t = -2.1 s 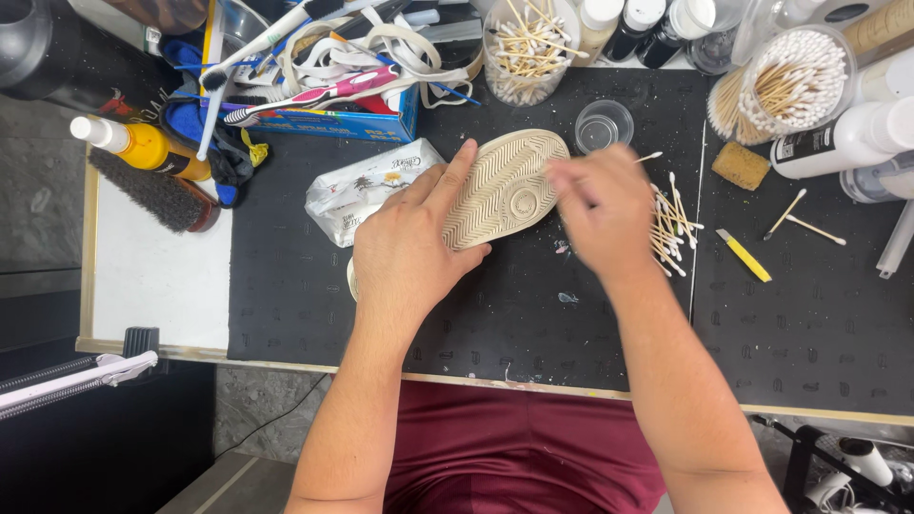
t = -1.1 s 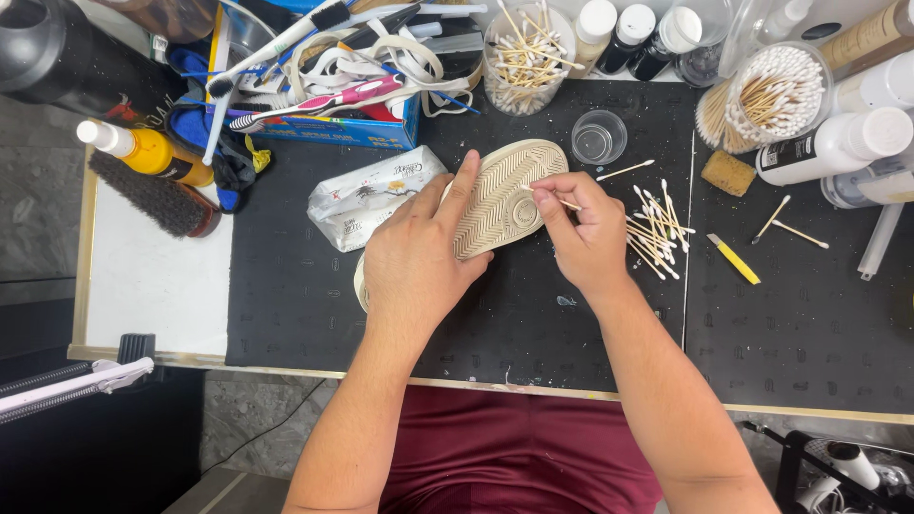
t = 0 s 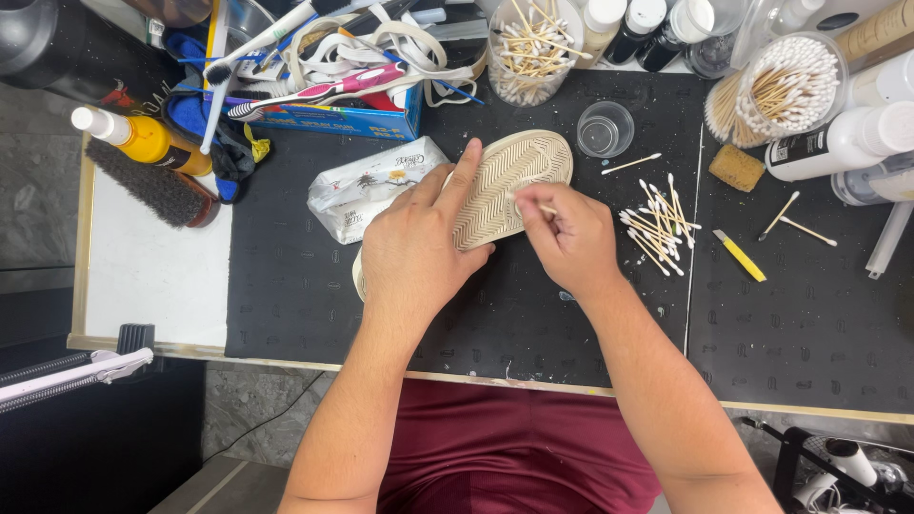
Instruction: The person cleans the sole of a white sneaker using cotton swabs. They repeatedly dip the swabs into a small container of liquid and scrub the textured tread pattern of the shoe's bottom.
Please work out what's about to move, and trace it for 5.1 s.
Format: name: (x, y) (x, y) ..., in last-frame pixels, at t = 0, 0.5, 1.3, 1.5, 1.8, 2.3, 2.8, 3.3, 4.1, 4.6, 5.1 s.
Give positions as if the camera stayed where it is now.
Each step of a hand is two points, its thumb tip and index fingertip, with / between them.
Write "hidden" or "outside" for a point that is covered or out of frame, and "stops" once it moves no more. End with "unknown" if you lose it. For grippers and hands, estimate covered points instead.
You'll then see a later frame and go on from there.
wooden cotton swab: (631, 164) (631, 164) (631, 164) (631, 164) (631, 164) (631, 164) (631, 164) (631, 164) (640, 163) (644, 162) (658, 164)
right hand: (521, 204)/(521, 196) (521, 212)/(523, 204) (522, 202)/(524, 199) (529, 193)/(532, 191) (525, 200)/(527, 195) (522, 203)/(524, 197) (521, 203)/(525, 200) (519, 205)/(524, 201) (556, 74)/(575, 15) (665, 167)/(661, 158) (668, 167)/(671, 165)

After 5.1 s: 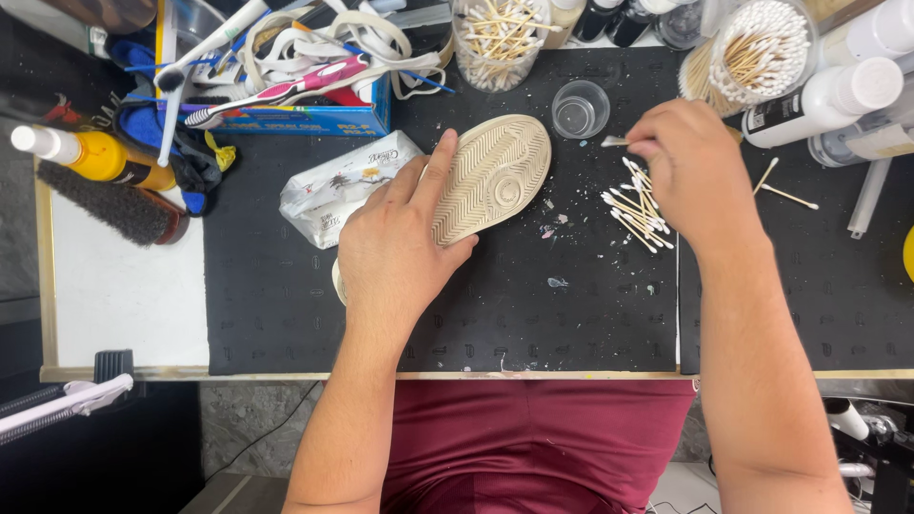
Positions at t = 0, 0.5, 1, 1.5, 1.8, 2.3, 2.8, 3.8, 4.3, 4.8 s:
wooden cotton swab: (626, 141) (601, 111) (602, 105) (522, 169) (526, 170) (592, 121) (567, 151) (516, 176) (525, 171) (524, 168)
right hand: (636, 144)/(639, 142) (591, 117)/(606, 111) (597, 110)/(611, 110) (528, 176)/(525, 166) (524, 171)/(525, 162) (588, 121)/(592, 115) (562, 152)/(563, 151) (505, 185)/(509, 179) (514, 175)/(516, 169) (515, 174)/(517, 169)

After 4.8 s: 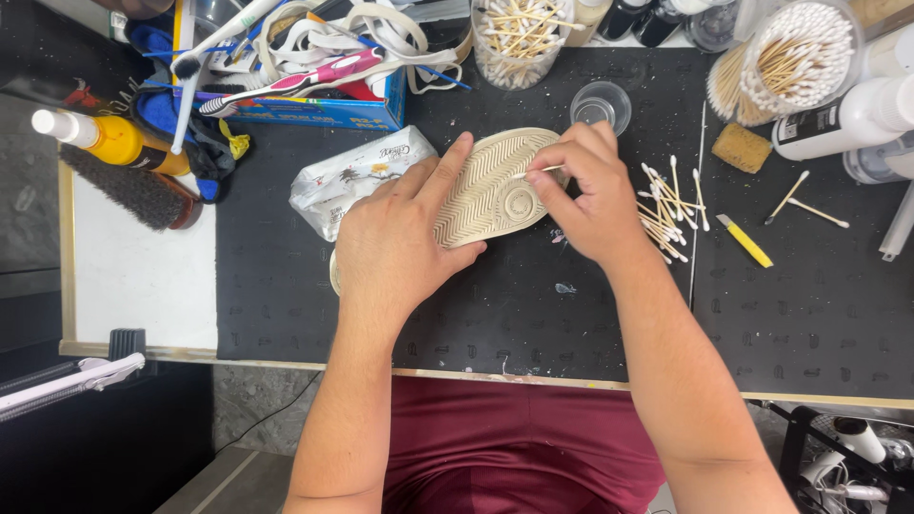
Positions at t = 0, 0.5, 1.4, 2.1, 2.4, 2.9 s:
wooden cotton swab: (543, 170) (538, 170) (527, 181) (545, 171) (584, 142) (605, 115)
right hand: (533, 175)/(535, 171) (528, 177)/(533, 171) (515, 190)/(521, 182) (532, 178)/(535, 170) (571, 145)/(572, 137) (589, 112)/(594, 112)

